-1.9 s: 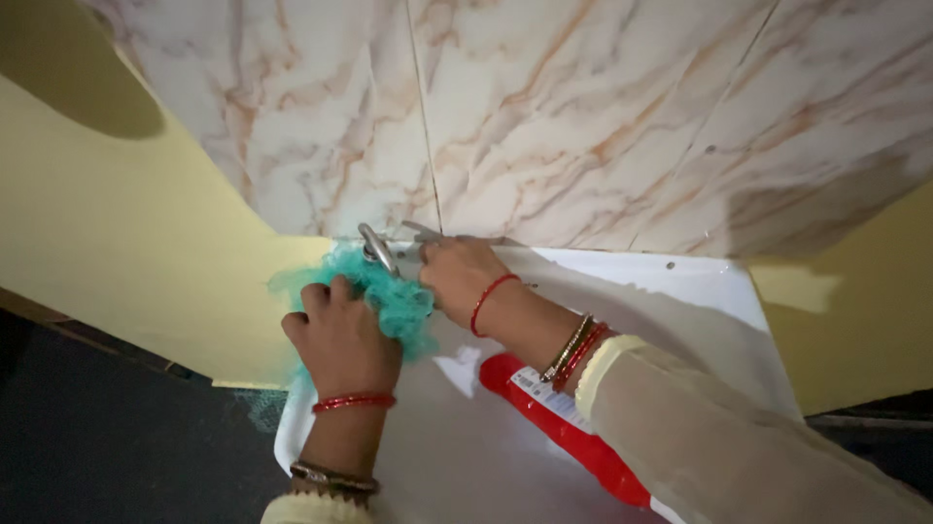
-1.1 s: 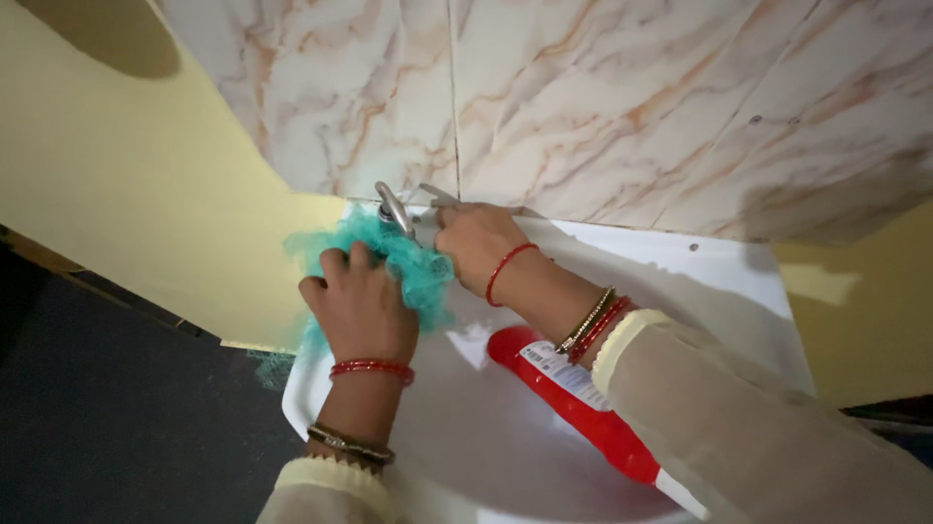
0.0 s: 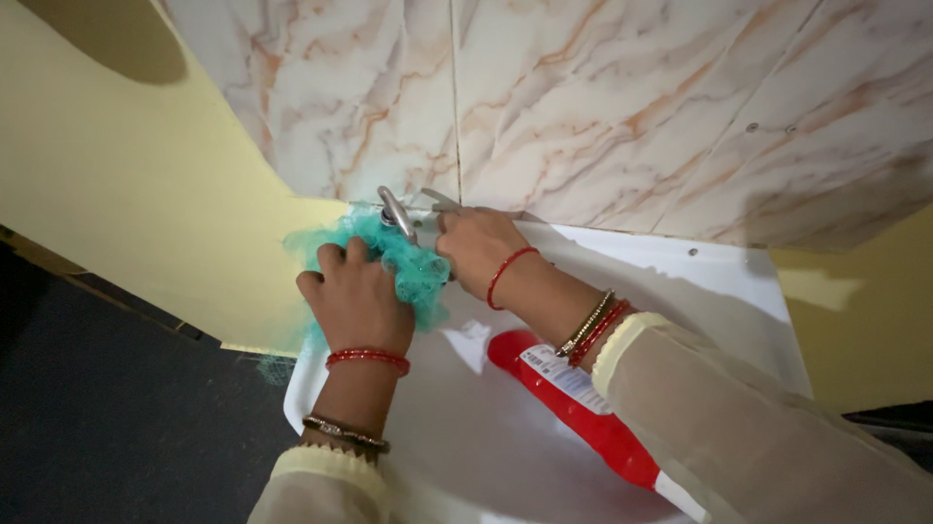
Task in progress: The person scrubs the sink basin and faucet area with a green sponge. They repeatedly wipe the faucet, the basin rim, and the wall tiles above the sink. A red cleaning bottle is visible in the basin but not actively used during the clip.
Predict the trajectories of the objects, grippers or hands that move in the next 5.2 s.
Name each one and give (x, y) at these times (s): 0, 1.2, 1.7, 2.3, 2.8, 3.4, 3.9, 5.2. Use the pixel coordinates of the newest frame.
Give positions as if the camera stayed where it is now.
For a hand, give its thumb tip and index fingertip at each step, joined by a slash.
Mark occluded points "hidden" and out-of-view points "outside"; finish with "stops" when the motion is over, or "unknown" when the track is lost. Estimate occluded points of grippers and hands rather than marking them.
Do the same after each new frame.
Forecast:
left hand: (385, 293)/(388, 282) (389, 300)/(388, 283) (388, 286)/(385, 275) (416, 298)/(369, 259) (370, 278)/(379, 240) (371, 275)/(379, 256) stops
right hand: (452, 263)/(454, 256) (454, 269)/(458, 260) (453, 269)/(457, 259) (457, 252)/(444, 233) (466, 268)/(464, 265) (466, 265)/(458, 258) stops

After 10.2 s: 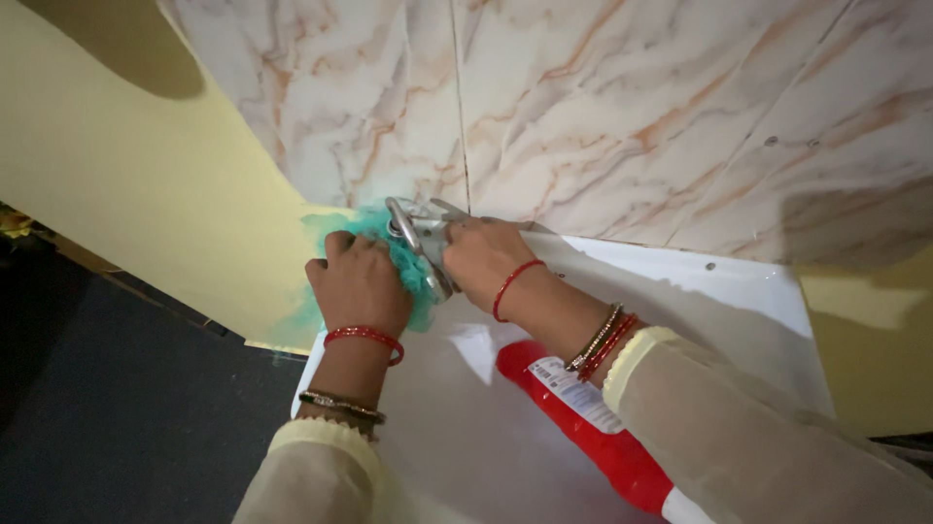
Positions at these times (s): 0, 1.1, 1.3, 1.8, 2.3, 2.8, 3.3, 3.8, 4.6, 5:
left hand: (387, 280)/(386, 266) (389, 288)/(388, 275) (388, 291)/(393, 278) stops

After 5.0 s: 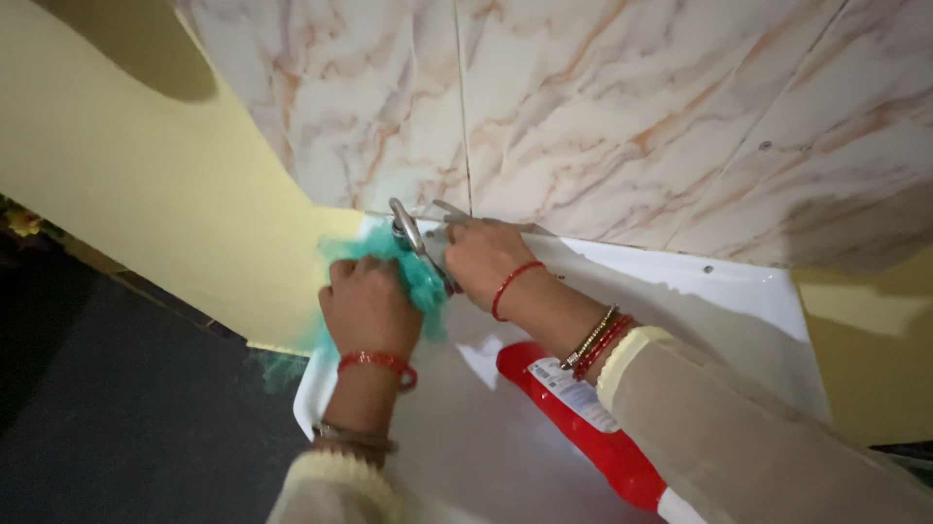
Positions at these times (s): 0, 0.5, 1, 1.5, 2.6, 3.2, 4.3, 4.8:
green mesh sponge: (389, 271) (388, 267) (388, 223) (404, 245) (421, 251) (408, 233) (428, 216) (460, 203)
left hand: (392, 297)/(395, 283) (386, 292)/(375, 240) (401, 265)/(394, 190) (413, 283)/(427, 230) (409, 222)/(413, 216) (390, 253)/(372, 222) (394, 233)/(390, 194) (390, 219)/(393, 195)
right hand: (469, 275)/(464, 271) (465, 276)/(459, 267) (459, 280)/(458, 274) (443, 265)/(435, 247) (429, 271)/(426, 208) (433, 306)/(381, 219) (416, 226)/(414, 175) (443, 196)/(455, 148)

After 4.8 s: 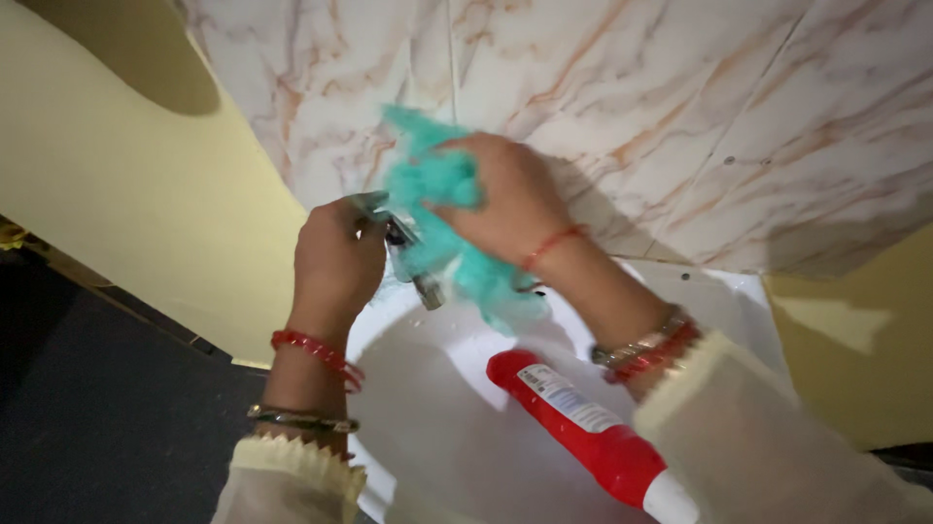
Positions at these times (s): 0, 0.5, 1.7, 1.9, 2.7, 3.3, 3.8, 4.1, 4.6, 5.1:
green mesh sponge: (445, 211) (440, 241) (430, 261) (453, 261) (436, 278) (419, 305) (425, 302) (416, 304) (418, 307) (404, 313)
left hand: (376, 227)/(380, 204) (388, 230)/(388, 213) (383, 228)/(389, 211) (388, 229)/(388, 213) (400, 228)/(394, 212) (401, 229)/(393, 214) (398, 228)/(392, 215) (399, 227)/(393, 212) (397, 227)/(393, 215) (423, 237)/(393, 215)
right hand: (429, 204)/(440, 158) (420, 243)/(416, 194) (415, 256)/(418, 218) (427, 267)/(432, 240) (414, 281)/(434, 248) (437, 325)/(421, 288) (421, 316)/(428, 279) (422, 320)/(436, 278) (418, 305)/(434, 272) (424, 312)/(421, 272)

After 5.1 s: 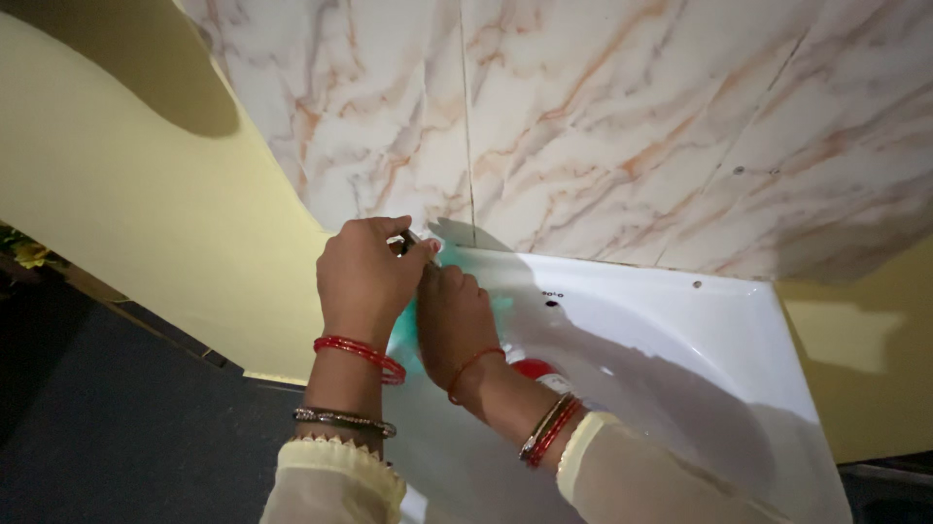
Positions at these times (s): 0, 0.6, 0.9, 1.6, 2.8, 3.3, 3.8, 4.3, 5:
green mesh sponge: (415, 320) (415, 318) (415, 317) (414, 316) (444, 373) (443, 310) (444, 370) (445, 321) (446, 363)
right hand: (435, 318)/(431, 279) (437, 321)/(440, 286) (432, 330)/(435, 283) (437, 307)/(436, 269) (403, 307)/(413, 288) (416, 326)/(426, 268) (411, 294)/(423, 270) (429, 270)/(436, 273) (433, 301)/(442, 276)

